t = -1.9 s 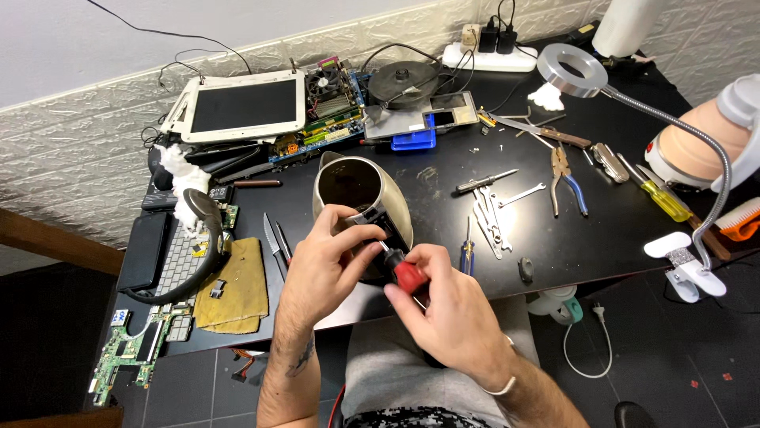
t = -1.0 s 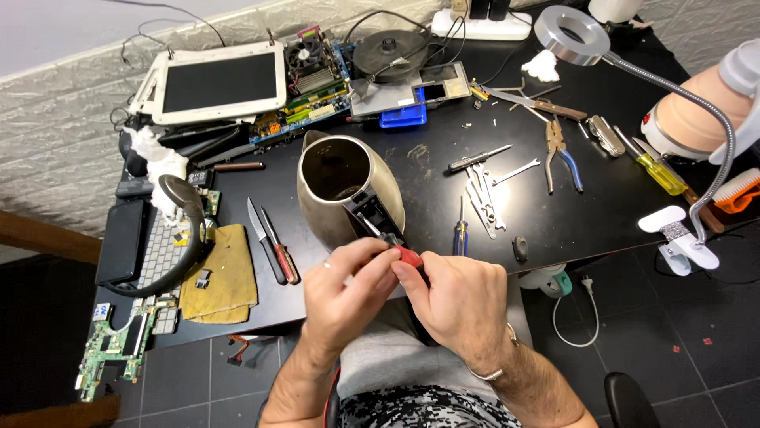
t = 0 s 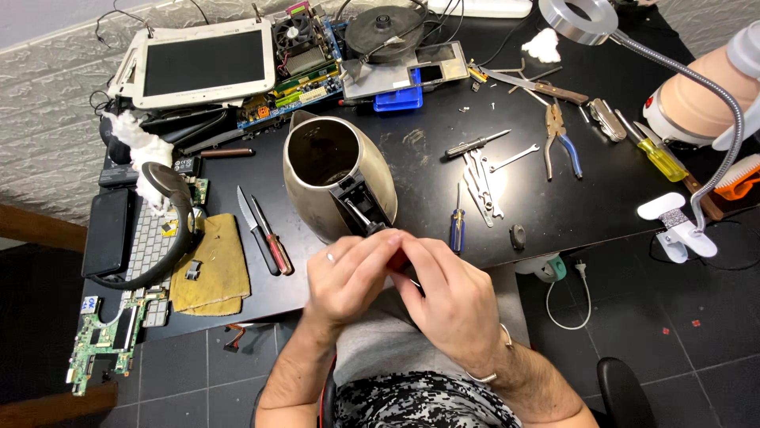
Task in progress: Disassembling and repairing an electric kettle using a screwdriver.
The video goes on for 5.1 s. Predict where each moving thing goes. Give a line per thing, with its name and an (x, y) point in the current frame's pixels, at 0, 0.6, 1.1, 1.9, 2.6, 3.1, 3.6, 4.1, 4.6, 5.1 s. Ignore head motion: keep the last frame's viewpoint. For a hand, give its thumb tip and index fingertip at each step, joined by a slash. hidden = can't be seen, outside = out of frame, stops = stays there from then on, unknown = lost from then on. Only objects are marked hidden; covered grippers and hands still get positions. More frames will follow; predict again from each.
left hand: (388, 249)/(393, 236) (351, 210)/(333, 184) (350, 209)/(335, 189) (364, 206)/(336, 190) (361, 204)/(334, 192) (362, 205)/(334, 193) (364, 204)/(336, 193) (363, 205)/(334, 192) (363, 206)/(335, 195) (366, 204)/(339, 197)
right hand: (395, 266)/(406, 237) (392, 253)/(406, 229) (374, 260)/(411, 254) (370, 256)/(391, 228) (383, 257)/(392, 231) (376, 258)/(384, 225) (379, 258)/(387, 226) (374, 253)/(397, 222) (371, 258)/(399, 242) (376, 257)/(405, 242)

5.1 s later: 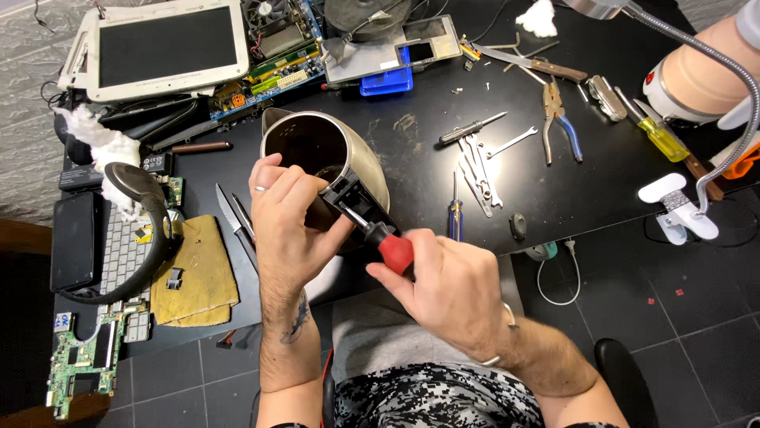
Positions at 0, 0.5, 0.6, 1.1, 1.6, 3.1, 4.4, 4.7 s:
right hand: (375, 263)/(405, 245) (385, 255)/(395, 227) (379, 262)/(401, 236) (375, 260)/(371, 222) (383, 252)/(362, 225) (363, 269)/(367, 265) (364, 272)/(387, 262) (366, 258)/(374, 274)

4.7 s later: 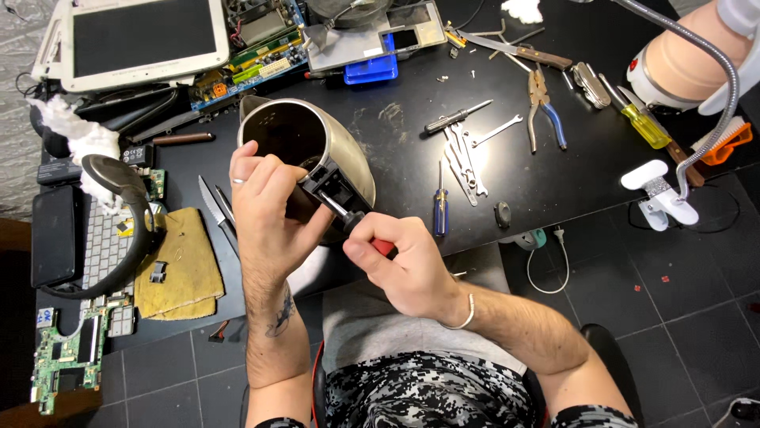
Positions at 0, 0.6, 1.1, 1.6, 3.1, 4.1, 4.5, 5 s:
right hand: (345, 247)/(353, 263) (336, 255)/(371, 252) (339, 257)/(354, 259) (339, 259)/(363, 262) (362, 235)/(366, 239) (345, 256)/(356, 244) (345, 259)/(368, 253) (351, 235)/(360, 255)

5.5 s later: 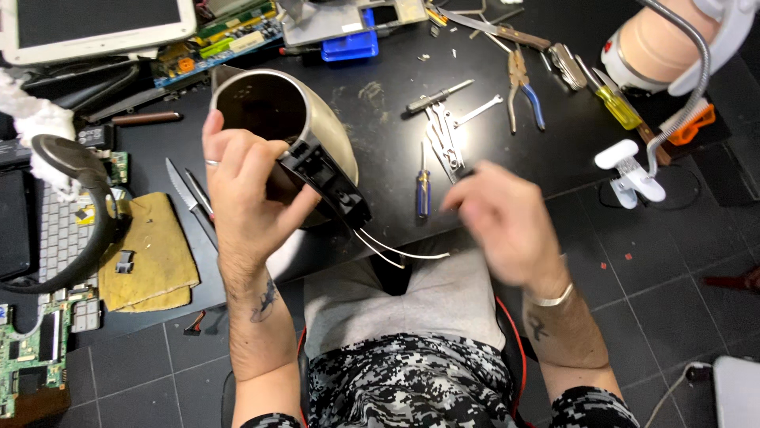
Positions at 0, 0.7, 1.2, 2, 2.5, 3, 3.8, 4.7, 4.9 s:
stainless steel kettle body: (289, 140) (285, 146) (263, 158) (258, 178) (258, 178) (258, 178) (258, 178) (241, 174) (239, 172)
stubby red-handled screwdriver: (461, 178) (517, 157) (509, 154) (511, 163) stops
kettle lid with black handle cover: (91, 200) (91, 200) (91, 200) (91, 200) (91, 200) (91, 200) (91, 200) (91, 200) (85, 184)
left hand: (323, 172)/(287, 152) (320, 160)/(298, 129) (275, 163)/(265, 144) (335, 308)/(332, 266) (332, 275)/(344, 268) (313, 257)/(316, 249) (300, 234)/(293, 241) (101, 217)/(50, 205) (115, 207)/(89, 210)
right hand: (459, 198)/(444, 204) (513, 168)/(510, 161) (507, 166)/(509, 151) (527, 166)/(554, 139) (510, 210)/(518, 200) (362, 264)/(361, 252) (307, 241)/(306, 224) (294, 238)/(293, 233) (293, 236)/(285, 242)

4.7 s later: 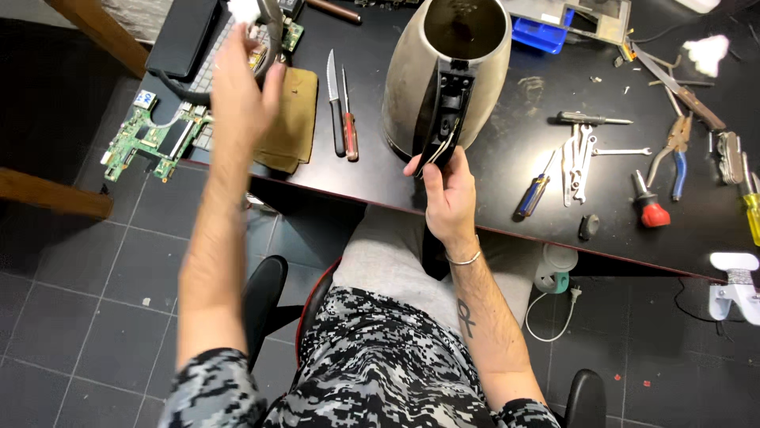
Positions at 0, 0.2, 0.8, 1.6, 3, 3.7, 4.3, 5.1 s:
stainless steel kettle body: (446, 78) (443, 76) (445, 75) (439, 82) (439, 90) (437, 92) (450, 94) (450, 94)
kettle lid with black handle cover: (271, 38) (269, 38) (245, 12) (183, 13) (436, 39) (434, 35) (449, 27) (457, 22)
left hand: (280, 67)/(255, 35) (279, 69)/(259, 61) (245, 35)/(238, 31) (210, 9)/(203, 5) (394, 81)/(381, 53) (395, 71)/(384, 48) (401, 81)/(392, 41) (419, 78)/(392, 39)
right hand: (431, 163)/(423, 163) (428, 162)/(410, 167) (427, 161)/(408, 167) (361, 142)/(351, 137) (355, 141)/(353, 128) (368, 147)/(368, 121) (509, 13)/outside (472, 6)/outside

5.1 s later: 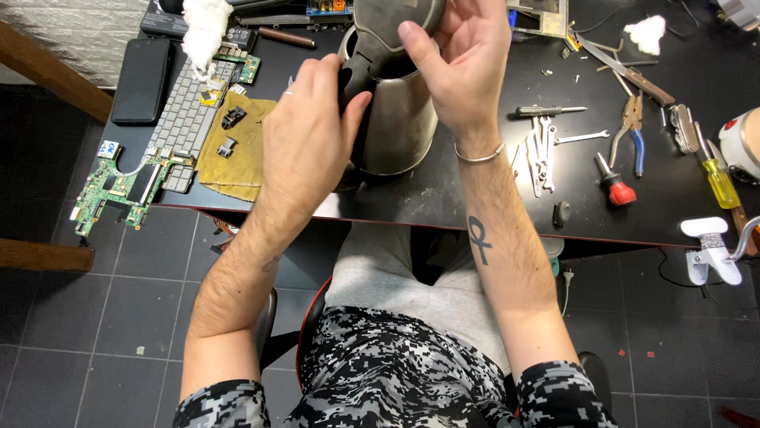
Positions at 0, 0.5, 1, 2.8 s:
kettle lid with black handle cover: (378, 45) (376, 51) (377, 53) (370, 65)
left hand: (367, 94)/(335, 61) (347, 88)/(343, 50) (358, 88)/(333, 67) (337, 86)/(336, 56)
right hand: (403, 22)/outside (403, 46)/outside (396, 67)/outside (357, 34)/(399, 47)

